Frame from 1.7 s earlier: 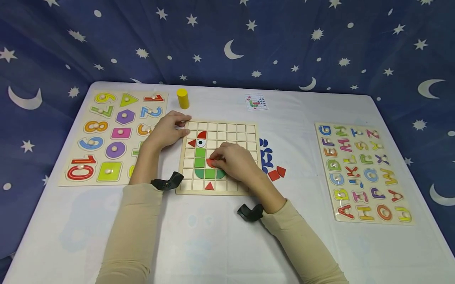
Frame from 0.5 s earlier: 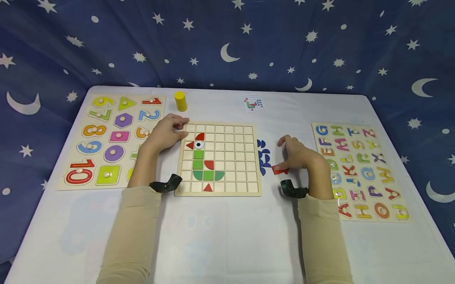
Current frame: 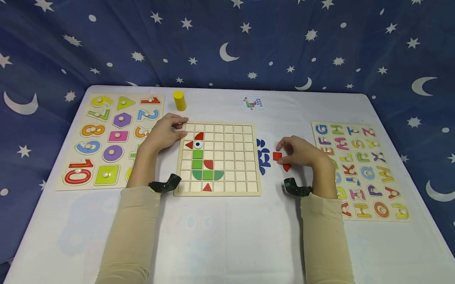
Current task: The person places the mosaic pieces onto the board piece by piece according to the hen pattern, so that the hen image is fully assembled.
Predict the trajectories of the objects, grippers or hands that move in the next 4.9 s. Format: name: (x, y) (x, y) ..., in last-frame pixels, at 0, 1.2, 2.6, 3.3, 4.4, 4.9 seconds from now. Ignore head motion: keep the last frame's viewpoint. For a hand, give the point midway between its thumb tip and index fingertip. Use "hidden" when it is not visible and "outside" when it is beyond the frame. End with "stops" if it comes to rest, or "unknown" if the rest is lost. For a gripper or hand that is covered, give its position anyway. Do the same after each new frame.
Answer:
red square tile: (277, 156) (231, 158) (218, 164) stops
red quarter-circle tile: (287, 167) (287, 167) (287, 167) (287, 167) (285, 166) (282, 157)
right hand: (276, 157) (232, 159) (218, 165) (213, 160) (275, 157) (281, 155)

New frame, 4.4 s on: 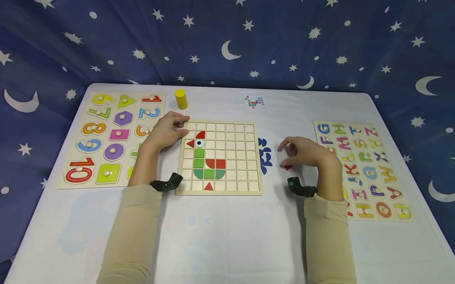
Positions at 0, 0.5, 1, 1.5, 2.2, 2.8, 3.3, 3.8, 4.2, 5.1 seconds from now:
red quarter-circle tile: (287, 166) (284, 157) (284, 148) (285, 148) (284, 145) (257, 147) (230, 163) stops
right hand: (277, 157) (283, 155) (280, 152) (281, 150) (281, 148) (255, 150) (230, 162) (228, 163) (227, 164) (248, 148)

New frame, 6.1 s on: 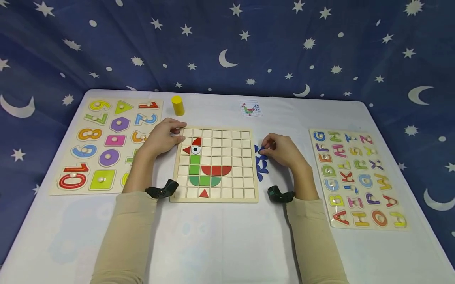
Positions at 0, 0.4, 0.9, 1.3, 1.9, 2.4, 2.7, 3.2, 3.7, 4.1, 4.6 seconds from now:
blue semicircle tile: (262, 148) (260, 144) (230, 159) (226, 162) stops
right hand: (261, 150) (259, 145) (231, 158) (226, 161) (225, 161) (225, 162) (225, 162) (252, 146) (255, 148) (256, 149) (252, 144)

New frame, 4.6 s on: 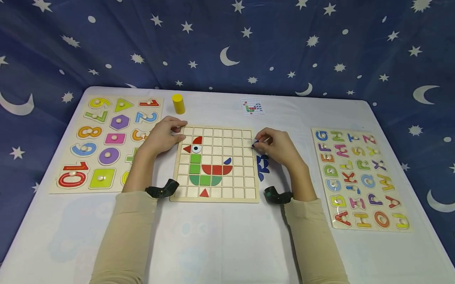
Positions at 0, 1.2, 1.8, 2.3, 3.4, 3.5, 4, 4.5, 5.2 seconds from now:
blue semicircle tile: (255, 144) (236, 152) stops
blue semicircle tile: (264, 157) (264, 157) (264, 157) (264, 157) (264, 155) (264, 155) (261, 150) (247, 152) (247, 155)
right hand: (253, 144) (236, 150) (235, 153) (260, 151) (264, 157) (264, 157) (261, 153) (249, 154) (247, 156)

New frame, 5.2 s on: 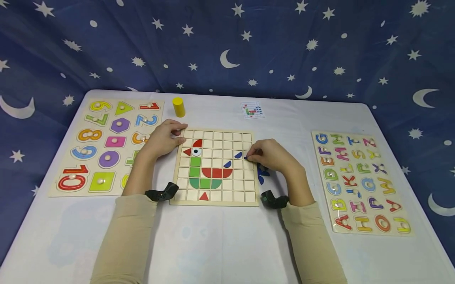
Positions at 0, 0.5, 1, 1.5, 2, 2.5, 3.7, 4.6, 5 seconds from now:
blue semicircle tile: (259, 162) (259, 162) (259, 162) (259, 162) (259, 162) (263, 157) (250, 157) (238, 165) (238, 165)
right hand: (247, 159) (245, 157) (246, 157) (264, 159) (258, 162) (261, 157) (250, 156) (238, 163) (238, 163)

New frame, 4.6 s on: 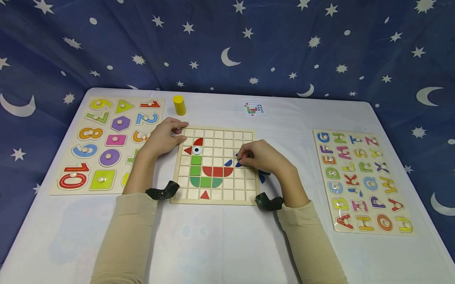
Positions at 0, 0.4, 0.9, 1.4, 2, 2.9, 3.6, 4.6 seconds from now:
blue semicircle tile: (267, 165) (267, 165) (267, 165) (267, 165) (267, 160) (267, 155) (249, 161) (249, 164)
right hand: (238, 161) (239, 162) (239, 164) (250, 160) (265, 163) (265, 154) (248, 164) (251, 166)

